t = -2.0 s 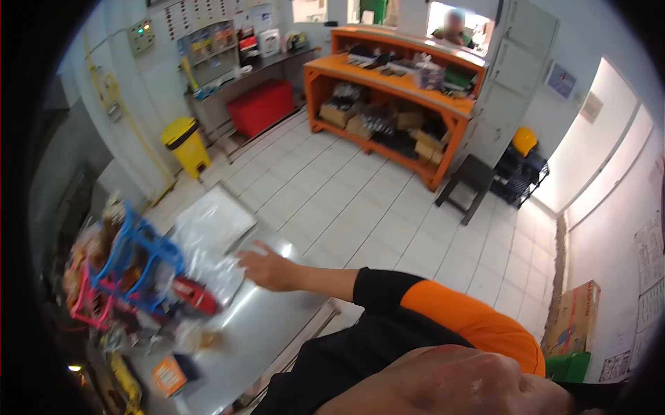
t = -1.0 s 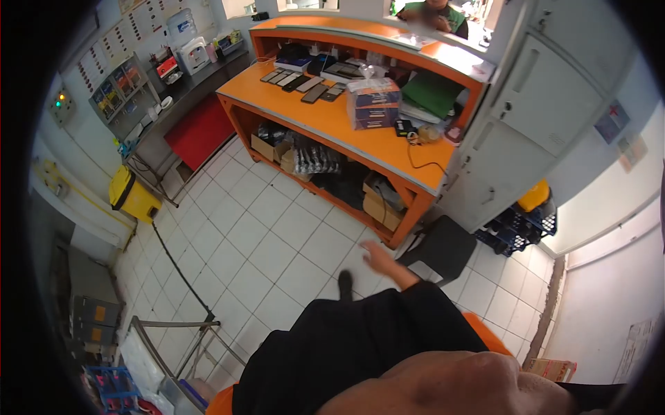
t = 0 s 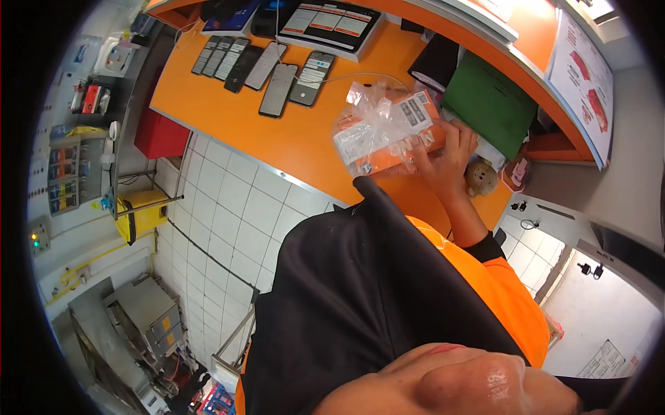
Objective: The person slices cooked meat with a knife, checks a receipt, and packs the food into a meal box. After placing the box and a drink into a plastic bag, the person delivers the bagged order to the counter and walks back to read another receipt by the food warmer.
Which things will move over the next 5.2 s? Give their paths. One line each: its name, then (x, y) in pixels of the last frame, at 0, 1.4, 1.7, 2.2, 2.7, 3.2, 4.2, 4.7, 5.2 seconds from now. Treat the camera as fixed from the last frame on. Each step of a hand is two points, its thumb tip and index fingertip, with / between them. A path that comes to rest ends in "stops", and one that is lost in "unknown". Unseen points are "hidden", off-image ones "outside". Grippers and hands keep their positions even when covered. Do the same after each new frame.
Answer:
tied plastic bag of stacked meal boxes: (389, 130) (380, 114) outside outside outside hidden hidden hidden hidden
left hand: (295, 246)/(291, 243) (269, 133)/(246, 132) (269, 134)/(245, 133) (270, 133)/(246, 129) (274, 131)/(245, 129) (319, 289)/(323, 291) (395, 387)/(401, 383) outside outside/(333, 414)
right hand: (420, 137)/(437, 120) (435, 58)/(444, 61) unknown

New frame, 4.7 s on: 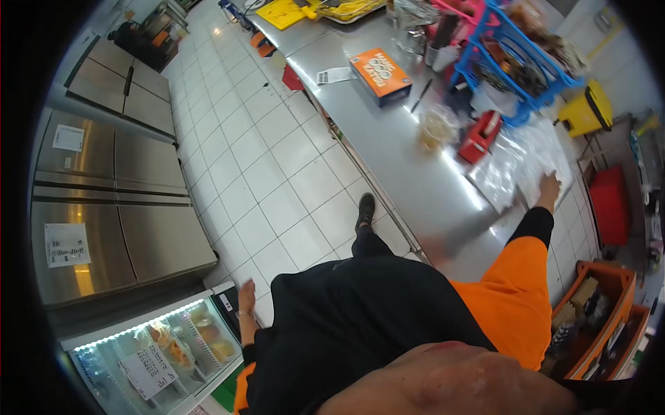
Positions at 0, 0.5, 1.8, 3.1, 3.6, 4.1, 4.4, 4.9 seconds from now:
clear plastic carrier bag: hidden hidden (238, 151) (209, 149) (211, 152) (236, 139) (253, 121) (307, 35)
left hand: (253, 280)/(253, 278) (255, 202)/(255, 200) (219, 141)/(230, 151) (196, 129)/(195, 143) (202, 134)/(196, 122) (186, 150)/(203, 130) (234, 106)/(241, 95) (266, 40)/(271, 25)
right hand: (543, 167)/(550, 166) (579, 172)/(581, 177) (293, 120)/(304, 120) (227, 145)/(232, 142) (232, 136)/(226, 122) (267, 132)/(270, 117) (262, 148)/(264, 125) (509, 103)/(513, 110)

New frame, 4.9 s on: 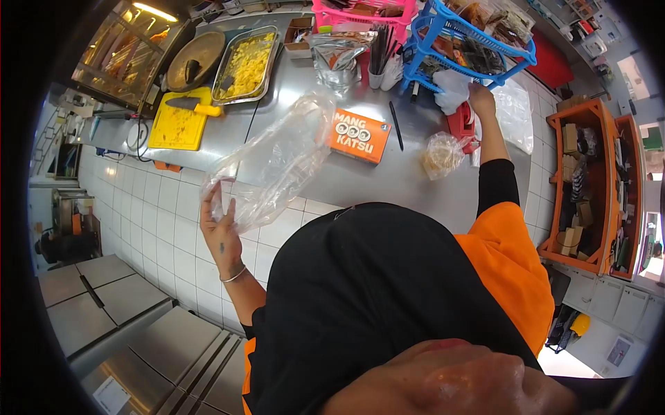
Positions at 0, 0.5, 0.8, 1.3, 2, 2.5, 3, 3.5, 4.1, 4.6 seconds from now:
orange and blue Mang Katsu meal box: (359, 136) (359, 136) (359, 136) (359, 136) (347, 54) (272, 133) (269, 118) (278, 121) stops
clear plastic carrier bag: (272, 161) (286, 127) (289, 115) (264, 127) (254, 123) (232, 144) (232, 122) (249, 106) (244, 101) (216, 122)
wrapped black chopsticks: hidden hidden hidden hidden hidden hidden hidden hidden (319, 14) (244, 114)
left hand: (236, 202)/(220, 180) (242, 154)/(232, 132) (247, 140)/(239, 104) (232, 154)/(220, 112) (227, 159)/(215, 122) (223, 172)/(212, 135) (194, 136)/(183, 118) (206, 111)/(210, 114) (200, 116)/(203, 117) (195, 124)/(204, 118)
right hand: (467, 81)/(469, 83) (483, 90)/(481, 90) (519, 93)/(517, 85) (331, 133)/(314, 108) (295, 97)/(312, 30) (265, 138)/(229, 123) (278, 100)/(283, 82) (305, 24)/(303, 17) (322, 6)/(321, 8) (254, 112)/(255, 111)

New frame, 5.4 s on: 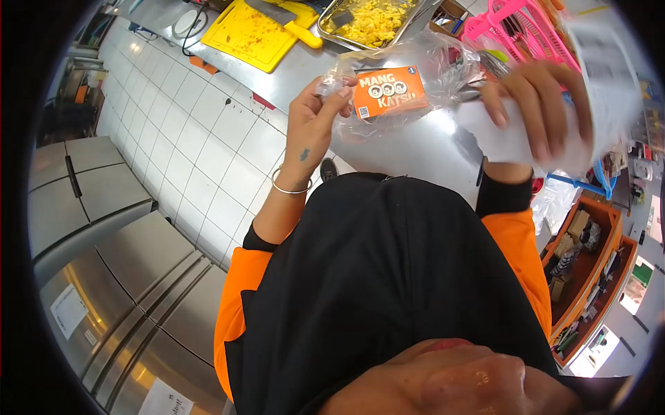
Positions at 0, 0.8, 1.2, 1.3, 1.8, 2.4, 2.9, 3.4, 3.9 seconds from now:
clear plastic carrier bag: (400, 85) (413, 86) (434, 90) (425, 89) (408, 96) (408, 95) (419, 98) (442, 105) (401, 81)
left hand: (346, 86)/(354, 78) (406, 108)/(399, 74) (409, 109)/(409, 87) (406, 104)/(404, 84) (385, 109)/(375, 90) (403, 113)/(393, 79) (412, 118)/(408, 81) (418, 110)/(420, 86) (400, 76)/(394, 70)
right hand: (491, 95)/(479, 97) (420, 74)/(422, 62) (472, 81)/(463, 76) (450, 75)/(441, 68) (430, 97)/(421, 96) (398, 127)/(387, 111) (434, 113)/(428, 100) (470, 143)/(471, 135) (393, 108)/(400, 53)

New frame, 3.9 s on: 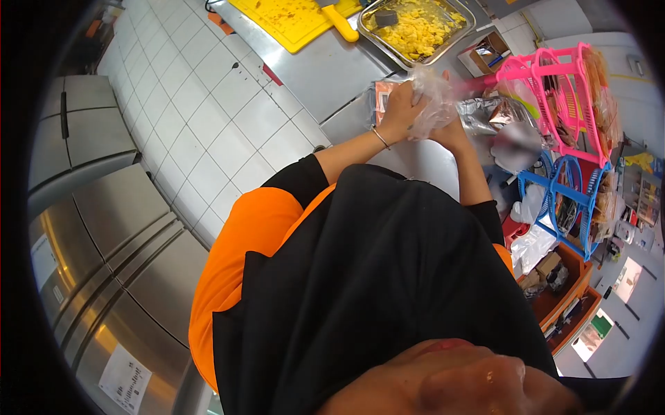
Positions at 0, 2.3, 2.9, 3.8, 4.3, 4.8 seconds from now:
orange and blue Mang Katsu meal box: (401, 105) (489, 163) (424, 160) (436, 169) (438, 166) (454, 182)
clear plastic carrier bag: (430, 104) (463, 116) (422, 145) (422, 153) (419, 173) (418, 145)
thin white cable tie: hidden hidden (513, 174) (506, 162) (445, 157) (428, 165)
left hand: (431, 99)/(425, 90) (451, 124)/(461, 103) (417, 154)/(419, 145) (420, 164)/(422, 153) (423, 166)/(424, 158) (415, 157)/(411, 148)
right hand: (414, 128)/(438, 76) (483, 166)/(490, 134) (516, 170)/(518, 173) (514, 183)/(514, 175) (449, 153)/(442, 154) (425, 163)/(427, 156)

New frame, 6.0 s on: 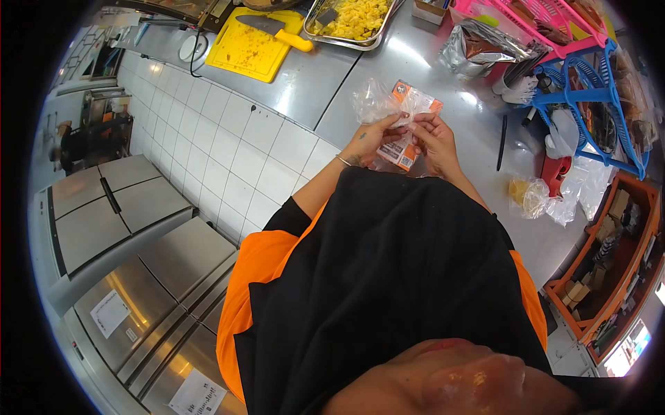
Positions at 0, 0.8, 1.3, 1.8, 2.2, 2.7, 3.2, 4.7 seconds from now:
clear plastic carrier bag: (392, 112) (393, 112) (394, 112) (396, 114) (395, 113) (407, 122) (408, 132) (468, 167)
left hand: (397, 111)/(404, 111) (396, 110)/(405, 111) (397, 112)/(406, 114) (406, 125)/(406, 116) (403, 117)/(405, 112) (412, 134)/(409, 123) (376, 95)/(381, 88) (520, 201)/(528, 185)
right hand: (412, 121)/(414, 116) (409, 126)/(421, 120) (409, 126)/(421, 120) (415, 122)/(412, 115) (423, 132)/(423, 126) (455, 117)/(460, 111) (430, 148)/(432, 134) (551, 196)/(552, 197)

